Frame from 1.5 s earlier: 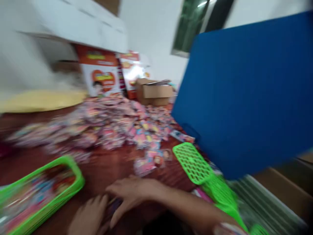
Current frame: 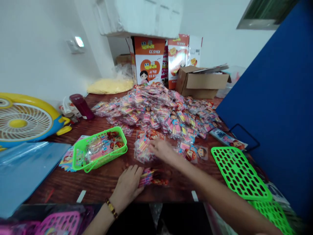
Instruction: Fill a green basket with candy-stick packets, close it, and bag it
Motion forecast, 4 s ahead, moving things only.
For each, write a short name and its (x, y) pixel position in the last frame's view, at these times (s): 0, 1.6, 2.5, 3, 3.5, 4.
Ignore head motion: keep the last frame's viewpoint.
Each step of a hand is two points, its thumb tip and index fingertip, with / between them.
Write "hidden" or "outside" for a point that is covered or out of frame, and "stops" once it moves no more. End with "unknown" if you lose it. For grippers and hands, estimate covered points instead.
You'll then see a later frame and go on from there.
stack of candy-stick packets: (153, 177) (153, 158) (161, 178) (162, 179) (162, 180) (168, 181)
pink candy-stick packet: (192, 152) (195, 155) (190, 153) (198, 155) stops
left hand: (140, 184)/(143, 174) (153, 166)/(148, 159) (157, 184)/(157, 176) (156, 184)/(156, 177) (156, 184)/(157, 176) (158, 185)/(162, 177)
right hand: (150, 148)/(150, 147) (185, 156)/(188, 153) (182, 159)/(185, 150) (195, 163)/(192, 157) (199, 158)/(193, 156) (196, 157)/(191, 154)

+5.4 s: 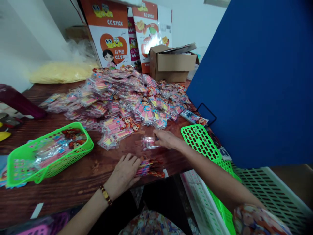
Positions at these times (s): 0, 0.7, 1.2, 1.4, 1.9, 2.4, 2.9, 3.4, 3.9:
yellow and pink candy-stick packet: hidden (161, 119) (156, 129) (150, 138) (151, 136) (154, 138) stops
cartoon candy-stick packet: hidden hidden (147, 120) (147, 120) (147, 120) (146, 125) (145, 127) (146, 127) (149, 128)
left hand: (138, 175)/(142, 163) (137, 170)/(144, 153) (136, 171)/(142, 156) stops
right hand: (154, 144)/(154, 138) (148, 149)/(147, 149) (149, 136)/(151, 129) (153, 135)/(153, 133) (154, 137)/(152, 135) (157, 132)/(154, 129) (154, 130)/(152, 128) (151, 129)/(148, 124) (161, 134)/(157, 128)

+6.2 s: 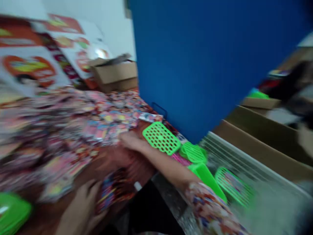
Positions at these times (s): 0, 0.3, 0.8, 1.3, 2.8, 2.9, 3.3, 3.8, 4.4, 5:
green plastic basket: (11, 214) (11, 214) (11, 214) (11, 214) outside outside outside outside outside (40, 233)
stack of candy-stick packets: (112, 191) (111, 190) (111, 191) (110, 191) (99, 190) (97, 186) (25, 218) outside outside (39, 230)
cartoon candy-stick packet: hidden (117, 144) (120, 147) (99, 162) hidden hidden hidden hidden hidden hidden
left hand: (102, 204)/(102, 185) (101, 208)/(104, 182) (102, 208)/(103, 182) (105, 208)/(101, 182) outside unknown
right hand: (122, 142)/(122, 141) (124, 152)/(127, 151) (120, 147)/(125, 142) (102, 164)/(100, 158) (111, 191)/(97, 181) (109, 188)/(97, 177) (42, 230)/(50, 188) outside/(32, 206) outside/(21, 215) (49, 220)/(39, 202)

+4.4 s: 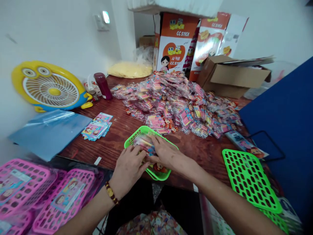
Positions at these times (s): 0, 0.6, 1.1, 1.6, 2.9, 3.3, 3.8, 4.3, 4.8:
green plastic basket: (151, 153) (150, 152) (150, 152) (150, 152) (124, 132) (130, 132) stops
stack of candy-stick packets: (148, 149) (154, 151) (154, 149) (153, 150) (131, 131) stops
small stack of candy-stick packets: hidden hidden hidden hidden (196, 135) (182, 147) (169, 147) (173, 158) (172, 160)
pink candy-stick packet: hidden hidden hidden hidden hidden (204, 145) (187, 156) hidden hidden
yellow and pink candy-stick packet: hidden hidden hidden hidden (235, 122) (235, 122) (235, 122) (223, 131) (245, 129)
left hand: (147, 161)/(147, 156) (151, 155)/(147, 147) (153, 160)/(156, 155) (151, 160)/(157, 153) (127, 133)/(130, 131) (170, 153)/(175, 144) (167, 150)/(163, 146) (162, 155)/(163, 155) (161, 160)/(163, 157)
right hand: (148, 157)/(148, 135) (159, 150)/(157, 136) (164, 133)/(156, 129) (159, 136)/(155, 134) (186, 144)/(186, 140) (186, 150)/(190, 143) (192, 157)/(194, 152) (199, 141)/(192, 132) (211, 137)/(207, 135)

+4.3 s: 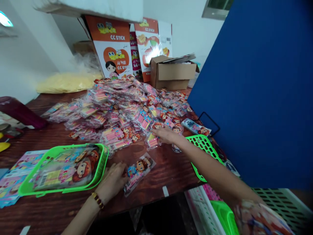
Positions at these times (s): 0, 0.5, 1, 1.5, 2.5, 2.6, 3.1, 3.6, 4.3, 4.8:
small stack of candy-stick packets: (138, 172) (137, 176) (136, 176) (135, 177) (129, 178) (129, 180) (128, 185) (129, 187) stops
yellow and pink candy-stick packet: (154, 136) (167, 130) hidden hidden hidden hidden hidden hidden hidden hidden
left hand: (125, 175)/(127, 174) (124, 182)/(127, 176) (125, 187)/(125, 182) (122, 194)/(125, 181) (126, 189)/(128, 186) (127, 189)/(125, 180) (130, 194)/(113, 174) (127, 197)/(116, 178) (125, 199)/(121, 187) (125, 199)/(121, 184)
right hand: (160, 141)/(152, 135) (167, 134)/(164, 133) (176, 139)/(175, 140) unknown

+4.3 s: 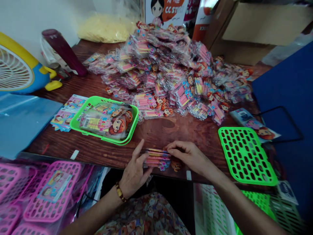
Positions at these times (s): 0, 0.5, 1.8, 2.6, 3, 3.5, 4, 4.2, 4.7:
small stack of candy-stick packets: (159, 159) (159, 158) (159, 157) (160, 157) (160, 158) (160, 154) (160, 157) (157, 149) (157, 154)
pink candy-stick packet: hidden hidden hidden hidden hidden (147, 101) (147, 101) (146, 100) (166, 130)
left hand: (149, 165)/(150, 154) (150, 165)/(150, 152) (149, 164)/(150, 157) (149, 163)/(151, 149) (152, 163)/(147, 145) (155, 158)/(146, 138) (152, 160)/(155, 155) (150, 154)/(152, 151) (146, 159)/(152, 153)
right hand: (170, 149)/(166, 152) (167, 151)/(166, 151) (168, 150)/(167, 151) (168, 154)/(165, 150) (168, 155)/(165, 150) (166, 167)/(164, 151) (164, 148)/(160, 140) (149, 109)/(146, 102) (173, 134)/(170, 125)

